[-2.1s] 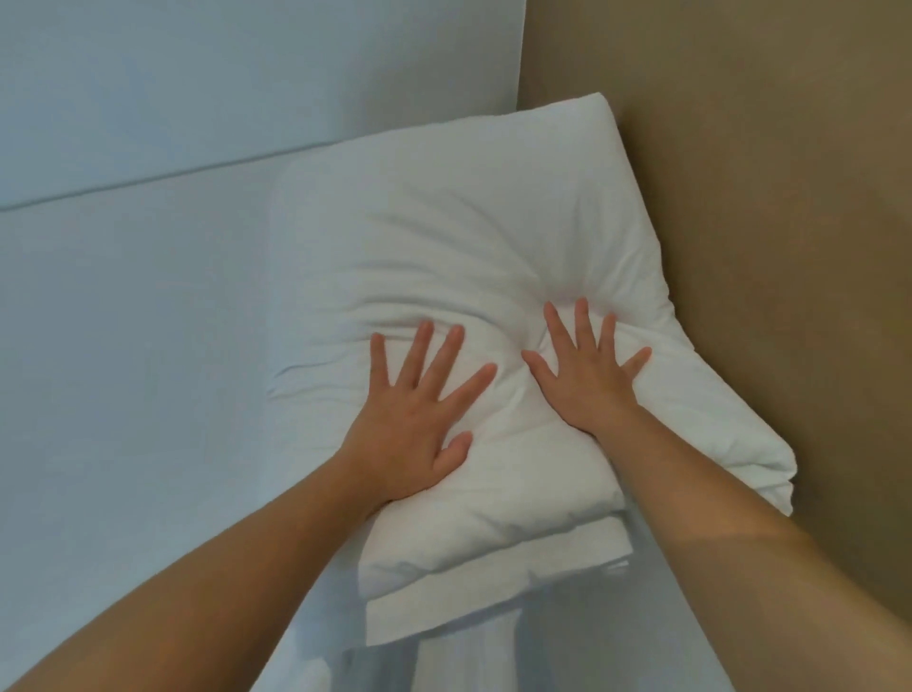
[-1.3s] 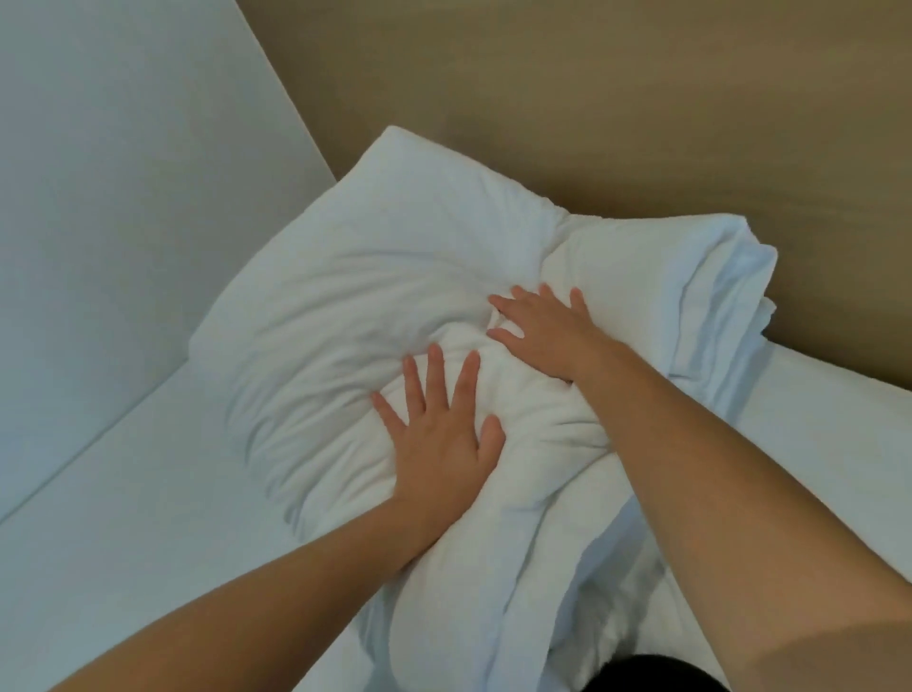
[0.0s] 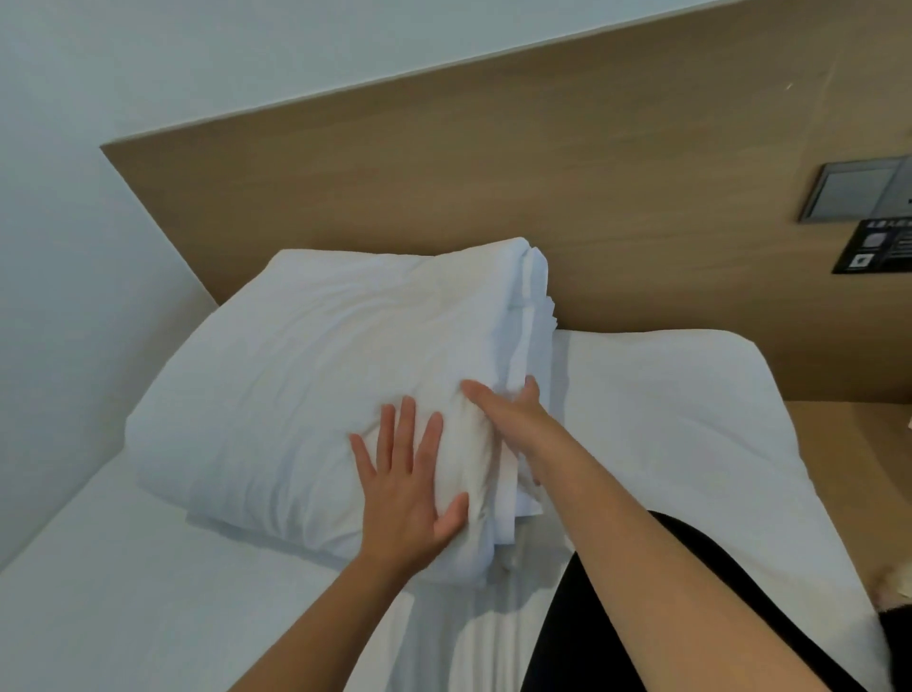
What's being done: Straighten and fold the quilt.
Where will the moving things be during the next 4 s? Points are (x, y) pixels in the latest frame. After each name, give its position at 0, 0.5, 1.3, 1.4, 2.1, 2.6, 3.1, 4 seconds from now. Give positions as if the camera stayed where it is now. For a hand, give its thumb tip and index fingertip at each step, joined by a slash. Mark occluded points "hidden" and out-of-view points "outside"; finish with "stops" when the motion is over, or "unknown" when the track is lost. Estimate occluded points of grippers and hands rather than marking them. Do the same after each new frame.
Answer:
folded white quilt: (363, 399) (385, 375) (414, 383) (412, 377) (406, 379) (394, 368) (364, 393) (346, 405)
left hand: (465, 478)/(432, 412) (373, 467)/(333, 449) (428, 429)/(425, 437) (421, 421)/(376, 404) (478, 271)/(469, 258) (491, 294)/(490, 274) (301, 371)/(307, 343) (251, 434)/(251, 401)
right hand: (468, 375)/(522, 375) (517, 395)/(504, 381) (499, 442)/(494, 459) (519, 420)/(506, 421) (516, 333)/(536, 326) (519, 351)/(536, 336) (373, 381)/(404, 338) (387, 437)/(438, 402)

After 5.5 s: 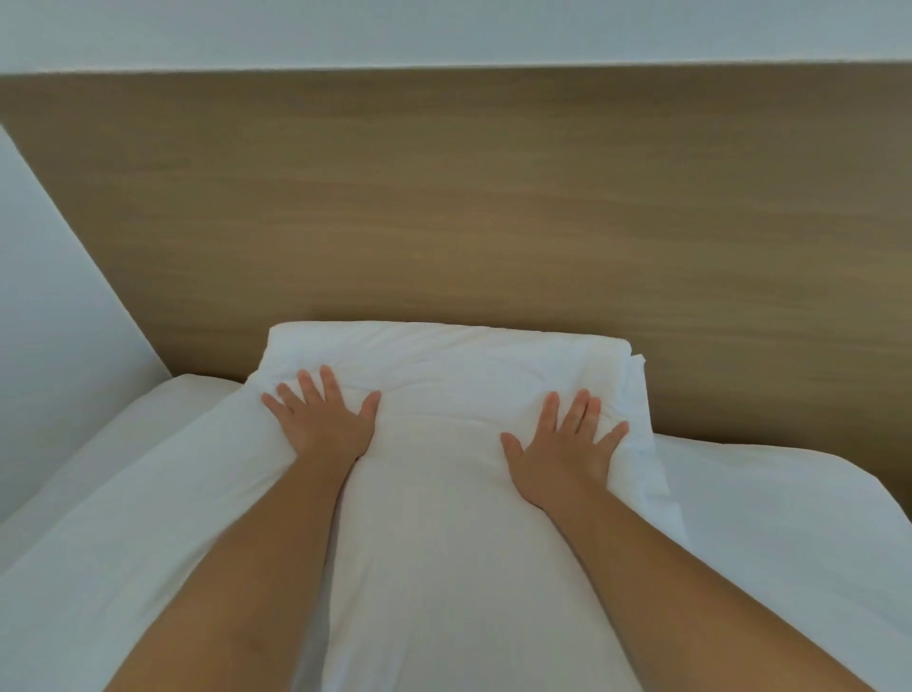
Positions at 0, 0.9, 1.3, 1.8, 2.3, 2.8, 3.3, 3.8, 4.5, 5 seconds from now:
folded white quilt: (435, 507) (422, 579) (428, 591) (436, 652) (442, 622) (441, 630) (434, 625) (412, 546) (428, 513) (427, 549)
left hand: (372, 391)/(320, 367) (317, 562)/(327, 485) (280, 537)/(247, 487) (229, 619)/(178, 561) (322, 676)/(328, 568) (245, 631)/(192, 578) (355, 622)/(358, 518) (400, 421)/(379, 369) (386, 364)/(352, 332) (383, 391)/(339, 366)
right hand: (508, 426)/(557, 386) (406, 542)/(432, 468) (493, 611)/(524, 521) outside/(613, 590) outside/(454, 615) outside/(616, 655) (463, 624)/(507, 510) (461, 444)/(489, 389) (478, 376)/(527, 334) (508, 456)/(548, 408)

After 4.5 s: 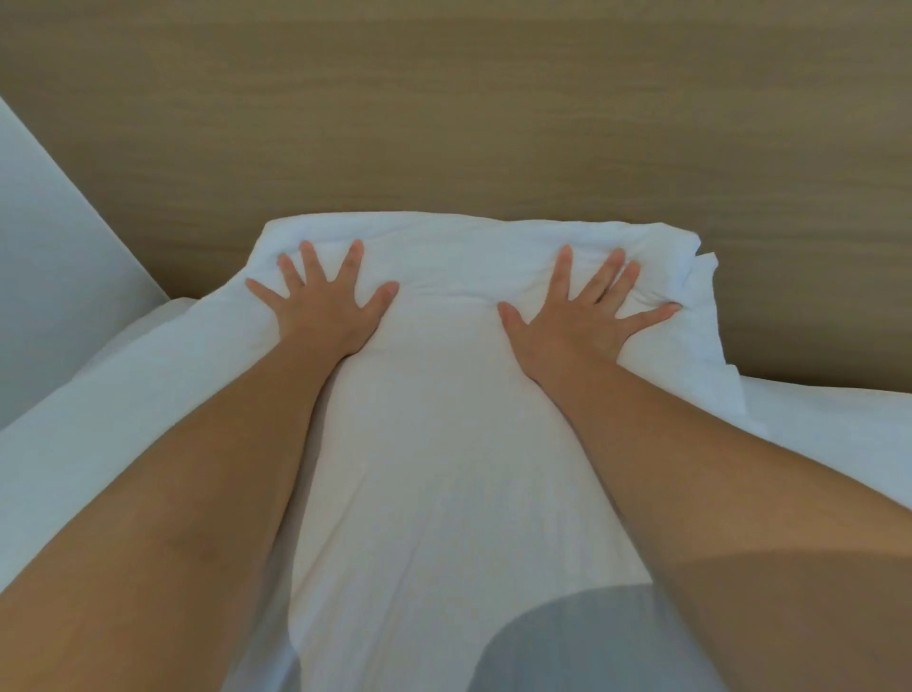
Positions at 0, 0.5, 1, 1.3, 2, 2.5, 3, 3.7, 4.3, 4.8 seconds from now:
folded white quilt: (442, 457) (439, 498) (407, 560) (405, 605) outside outside outside outside outside outside
left hand: (392, 281)/(352, 243) (388, 314)/(338, 285) (357, 493)/(370, 386) (245, 539)/(244, 443) outside outside outside outside outside outside
right hand: (505, 296)/(571, 243) (541, 395)/(595, 337) (499, 461)/(524, 376) (468, 625)/(505, 481) outside outside outside outside outside outside

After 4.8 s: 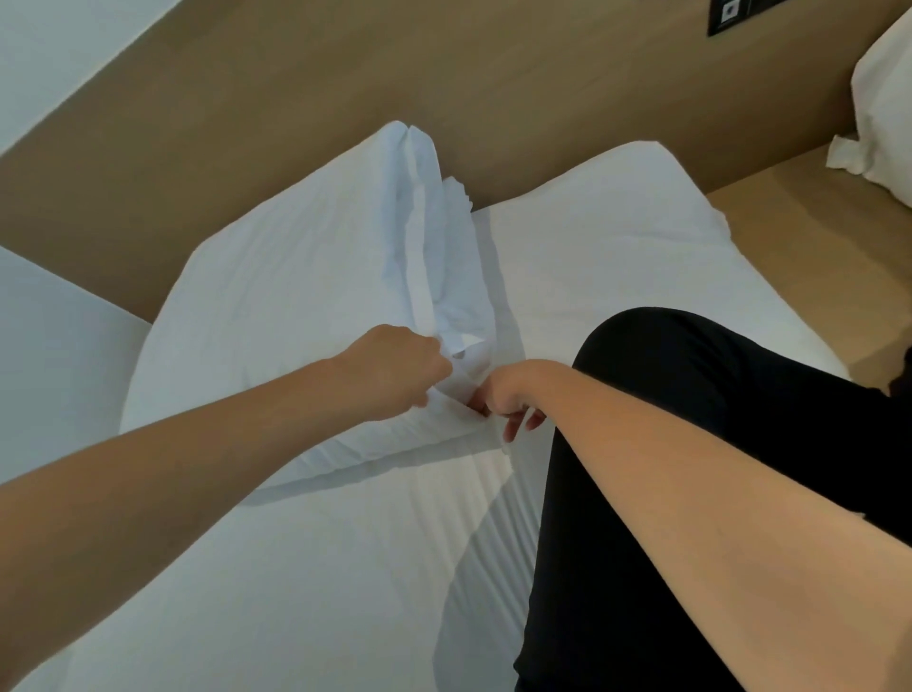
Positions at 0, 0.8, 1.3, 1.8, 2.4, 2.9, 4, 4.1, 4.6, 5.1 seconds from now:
folded white quilt: (314, 314) (304, 323) (303, 335) (352, 335) (380, 316) (371, 323) (342, 335) (333, 335) (318, 341) (322, 353)
left hand: (427, 382)/(422, 374) (268, 401)/(226, 390) (249, 437)/(227, 452) (249, 438)/(220, 462) (190, 434)/(180, 451) (121, 457)/(158, 456) (246, 405)/(209, 421) (303, 386)/(259, 369) (351, 327)/(334, 287) (320, 267)/(317, 242)
right hand: (501, 404)/(482, 402) (440, 323)/(424, 309) (342, 347)/(328, 308) (280, 369)/(258, 322) (265, 422)/(234, 370) (353, 444)/(295, 406) (331, 365)/(337, 302) (341, 358)/(352, 283) (393, 320)/(420, 332) (362, 273)/(359, 232)

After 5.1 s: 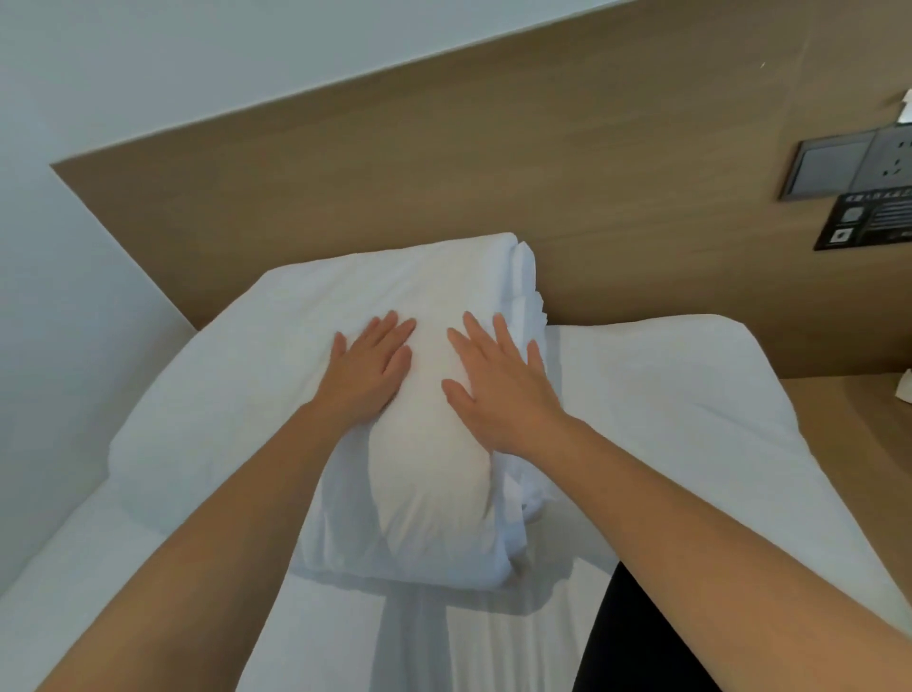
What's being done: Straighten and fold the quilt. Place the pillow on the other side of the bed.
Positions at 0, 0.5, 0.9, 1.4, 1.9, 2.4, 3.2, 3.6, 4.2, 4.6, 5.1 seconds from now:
folded white quilt: (349, 414) (336, 413) (358, 417) (358, 417) (358, 417) (358, 417) (369, 374) (370, 345) (360, 365) stops
left hand: (398, 346)/(401, 318) (442, 368)/(430, 334) (639, 484)/(605, 435) (621, 486)/(595, 443) (622, 490)/(591, 450) (666, 393)/(617, 393) (478, 397)/(406, 391) (465, 294)/(408, 309) (487, 365)/(429, 388) (758, 213)/(638, 254) unknown
right hand: (449, 377)/(456, 332) (508, 398)/(503, 358) (683, 471)/(680, 418) (710, 439)/(680, 403) (660, 405)/(628, 387) (663, 375)/(632, 370) (492, 251)/(452, 250) (443, 263)/(404, 262) (514, 274)/(489, 263) (824, 34)/(734, 45) unknown

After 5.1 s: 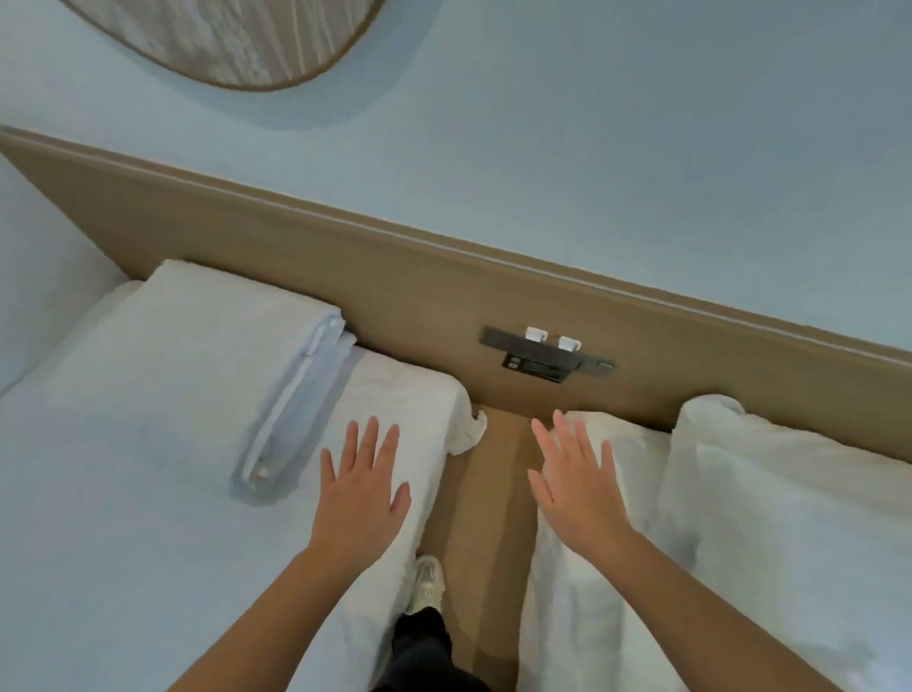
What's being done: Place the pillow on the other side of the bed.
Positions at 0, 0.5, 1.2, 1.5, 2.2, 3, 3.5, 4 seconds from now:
white pillow: hidden outside outside outside outside (368, 402) (232, 314) (243, 321)
left hand: (409, 473)/(393, 419) outside/(776, 670) outside outside outside (314, 459)/(323, 469) (89, 309)/(101, 339) (209, 353)/(200, 394)
right hand: (528, 464)/(535, 418) outside outside outside outside (469, 388)/(473, 413) (212, 196)/(223, 213) (286, 283)/(305, 279)

